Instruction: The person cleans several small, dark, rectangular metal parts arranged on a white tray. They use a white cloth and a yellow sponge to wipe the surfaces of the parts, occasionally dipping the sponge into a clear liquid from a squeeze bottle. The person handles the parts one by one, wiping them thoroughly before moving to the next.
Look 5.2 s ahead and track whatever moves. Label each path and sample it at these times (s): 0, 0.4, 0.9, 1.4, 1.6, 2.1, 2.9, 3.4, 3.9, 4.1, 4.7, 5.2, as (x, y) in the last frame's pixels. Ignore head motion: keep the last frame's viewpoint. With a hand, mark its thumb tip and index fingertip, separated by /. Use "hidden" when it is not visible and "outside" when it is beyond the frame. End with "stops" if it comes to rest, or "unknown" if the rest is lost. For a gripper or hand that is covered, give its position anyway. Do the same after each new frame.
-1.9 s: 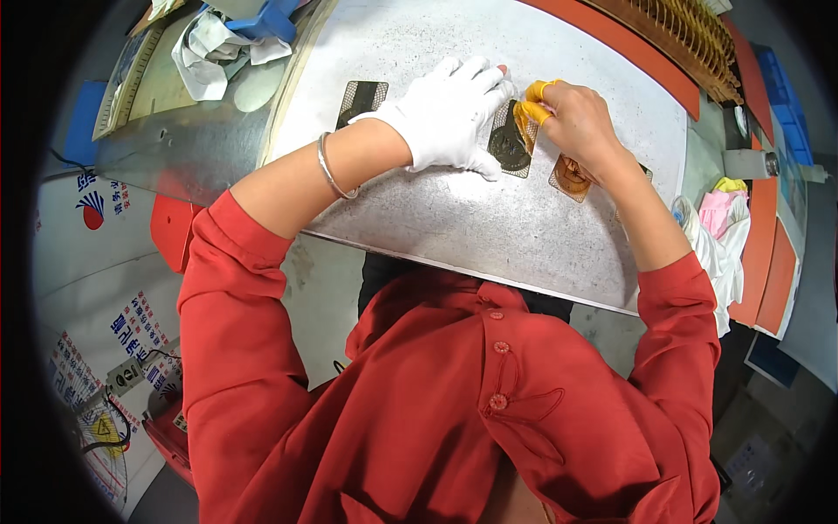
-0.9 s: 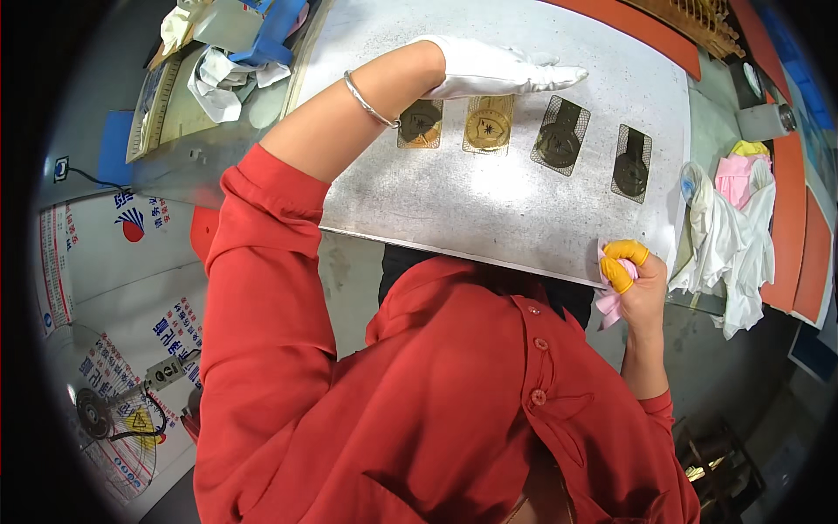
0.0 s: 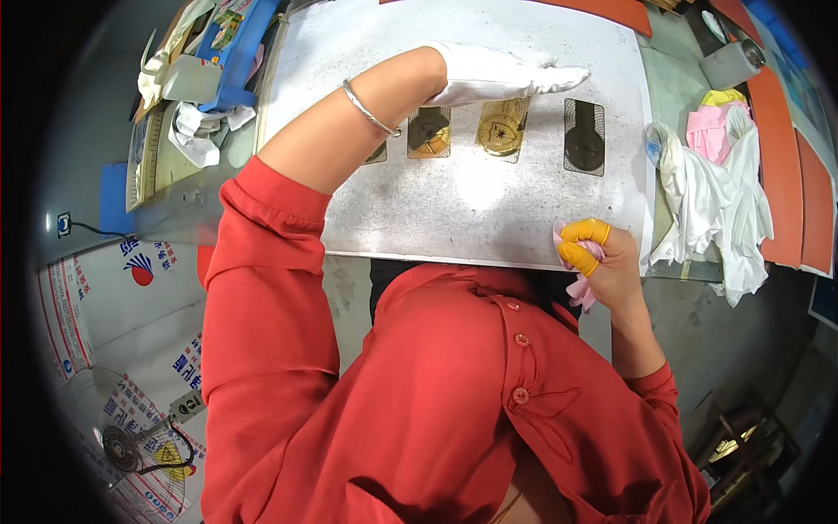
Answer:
small pink cloth: (580, 272) (620, 261) (655, 256) (653, 254) (652, 253) (718, 300) (782, 240) (792, 219) stops
white glove-shaped wiping cloth: (685, 194) (685, 194) (685, 194) (685, 194) (685, 194) (685, 194) (685, 194) (695, 246) (604, 243) (542, 242) (436, 224) (301, 88)
round pale blue wiping pad: (652, 151) (652, 151) (652, 151) (652, 151) (652, 151) (652, 151) (652, 151) (658, 164) (597, 164) (535, 170) (428, 94) (281, 22)
right hand: (561, 248)/(560, 240) (610, 203)/(610, 202) (670, 178)/(668, 171) (666, 179)/(662, 174) (665, 178)/(663, 175) (741, 247)/(739, 235) (785, 178)/(789, 170) (668, 164)/(676, 141) (618, 173)/(608, 147) (559, 185)/(559, 158) (381, 147)/(372, 125) (254, 154)/(266, 141)

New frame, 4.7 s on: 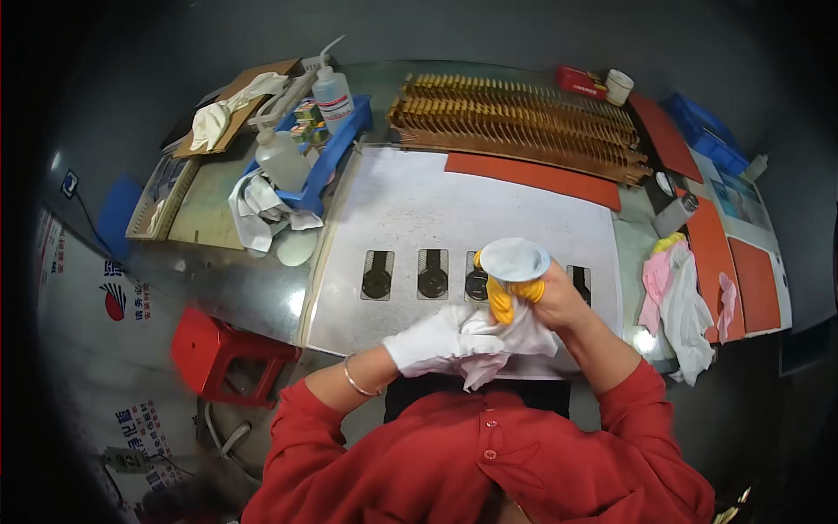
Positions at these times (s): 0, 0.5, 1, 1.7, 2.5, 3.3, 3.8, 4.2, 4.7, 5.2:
white glove-shaped wiping cloth: (504, 341) (396, 225) (338, 172) (318, 145) (365, 185) (669, 368) (669, 391) (666, 396) (614, 341) (601, 330)
round pale blue wiping pad: (513, 259) (395, 161) (325, 110) (298, 95) (338, 123) (690, 322) (669, 341) (688, 359) (590, 280) (572, 271)
left hand: (499, 345)/(497, 315) (308, 227)/(333, 221) (286, 174)/(250, 164) (303, 163)/(279, 154) (305, 174)/(285, 151) (675, 289)/(686, 283) (683, 290)/(685, 287) (680, 273)/(689, 250) (558, 321)/(556, 264) (562, 314)/(555, 261)
right hand: (497, 286)/(480, 272) (339, 262)/(351, 255) (336, 101)/(327, 98) (306, 86)/(298, 83) (347, 108)/(338, 100) (681, 318)/(688, 315) (666, 343)/(673, 343) (681, 355)/(688, 349) (587, 279)/(595, 274) (569, 267)/(578, 260)

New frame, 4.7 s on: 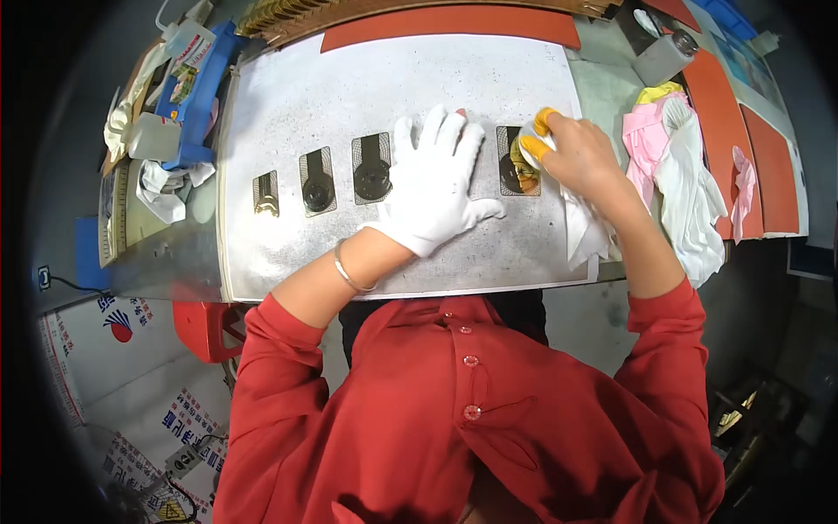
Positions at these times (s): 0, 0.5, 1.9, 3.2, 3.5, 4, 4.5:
white glove-shaped wiping cloth: (585, 229) (568, 210) (566, 285) (491, 268) (489, 287) (448, 203) (446, 239)
round pale blue wiping pad: (533, 145) (513, 134) (521, 223) (443, 177) (443, 200) (386, 137) (383, 161)
left hand: (496, 206)/(477, 128) (504, 194)/(481, 123) (482, 215)/(488, 115) (424, 209)/(430, 118) (414, 211)/(427, 113) (370, 199)/(348, 131) (376, 200)/(359, 131)
right hand: (533, 143)/(549, 134) (509, 128)/(524, 117) (515, 219)/(538, 212) (435, 178)/(463, 176) (434, 207)/(460, 202) (385, 132)/(401, 117) (378, 165)/(402, 153)

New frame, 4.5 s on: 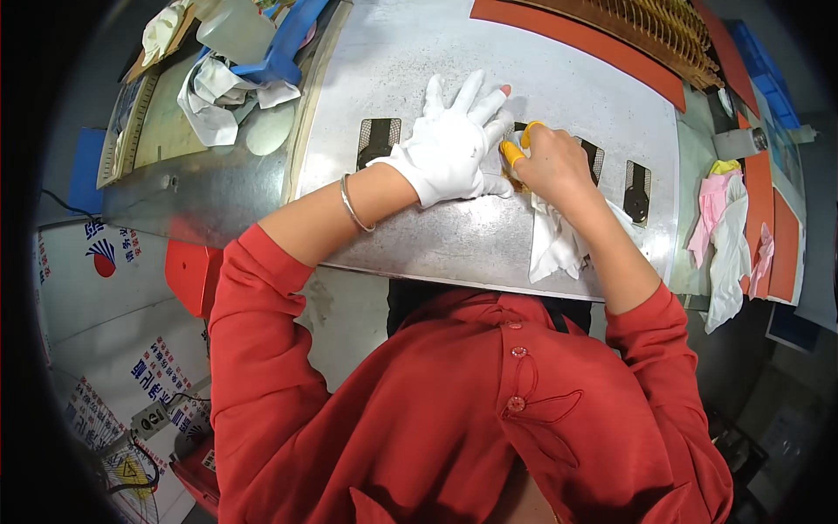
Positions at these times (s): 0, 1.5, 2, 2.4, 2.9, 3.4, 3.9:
dark rectangular metal plate: (378, 140) (378, 140) (378, 140) (378, 140) (378, 140) (378, 140) (383, 165)
white glove-shaped wiping cloth: (558, 244) (511, 247) (522, 276) (452, 173) (449, 238) (495, 272) (622, 325)
round pale blue wiping pad: (513, 151) (454, 156) (450, 193) (389, 110) (379, 156) (401, 254) (629, 265)
left hand: (504, 188)/(506, 114) (443, 185)/(442, 102) (394, 188)/(384, 94) (376, 186)/(356, 107) (374, 188)/(369, 107) (371, 189)/(374, 98) (381, 202)/(386, 122)
right hand: (511, 153)/(532, 150) (450, 160)/(472, 158) (445, 197)/(471, 182) (388, 108)/(405, 96) (378, 155)/(398, 150) (393, 262)/(416, 245) (628, 254)/(633, 253)

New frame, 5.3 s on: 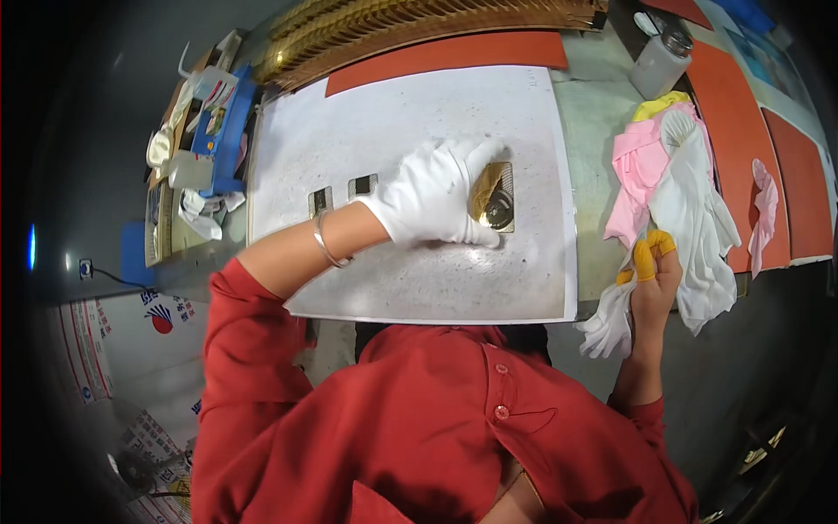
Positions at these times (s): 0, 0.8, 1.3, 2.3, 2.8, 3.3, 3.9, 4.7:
dark rectangular metal plate: (321, 202) (321, 202) (321, 202) (321, 202) (321, 202) (321, 202) (337, 215) (300, 193)
dark rectangular metal plate: (494, 196) outside hidden hidden hidden hidden hidden hidden
white glove-shaped wiping cloth: (609, 321) (606, 323) (609, 324) (655, 304) (635, 308) (680, 308) (677, 289) (688, 288)
left hand: (492, 231)/(500, 143) (564, 17)/outside (592, 15)/outside (274, 35)/(276, 33) (278, 25)/(284, 22) (239, 51)/(243, 55) (342, 242)/(325, 177) (303, 199)/(279, 154)
right hand: (638, 245)/(640, 238) (626, 252)/(630, 247) (640, 254)/(644, 247) (686, 227)/(682, 220) (676, 227)/(672, 213) (708, 234)/(701, 226) (705, 208)/(698, 201) (708, 215)/(698, 208)

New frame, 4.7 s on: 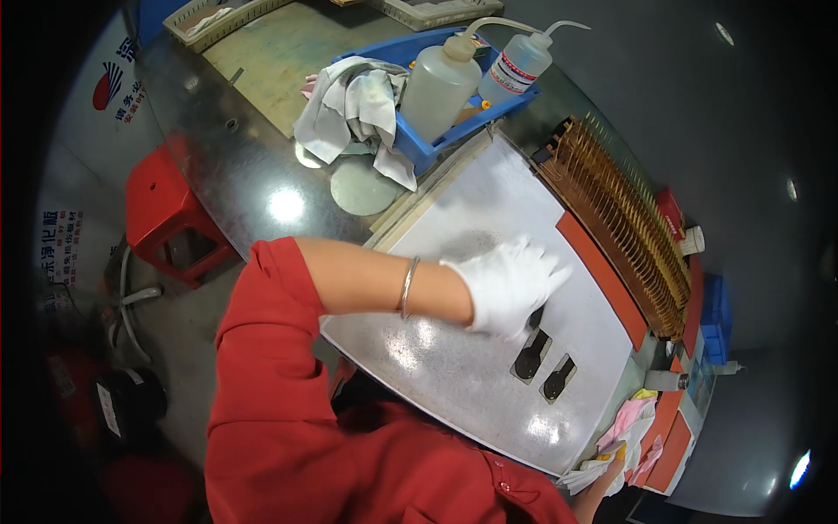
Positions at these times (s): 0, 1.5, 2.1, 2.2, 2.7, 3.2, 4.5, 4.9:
dark rectangular metal plate: (537, 314) (579, 125) (600, 119) (597, 126) hidden hidden hidden hidden
white glove-shaped wiping cloth: (585, 476) (569, 486) (567, 480) (567, 481) (561, 479) stops
left hand: (529, 318)/(556, 267) (563, 136)/(596, 118) (596, 138)/(607, 100) (591, 145)/(604, 109) (619, 303)/(641, 238) (512, 377)/(544, 328) (577, 391)/(614, 350) (534, 395)/(574, 358)
right hand: (621, 447)/(616, 440) (612, 461)/(608, 455) (612, 454)/(607, 451) (609, 457)/(604, 454) (608, 454)/(607, 448) (612, 441)/(609, 438) (603, 450)/(602, 444) (608, 446)/(607, 443)

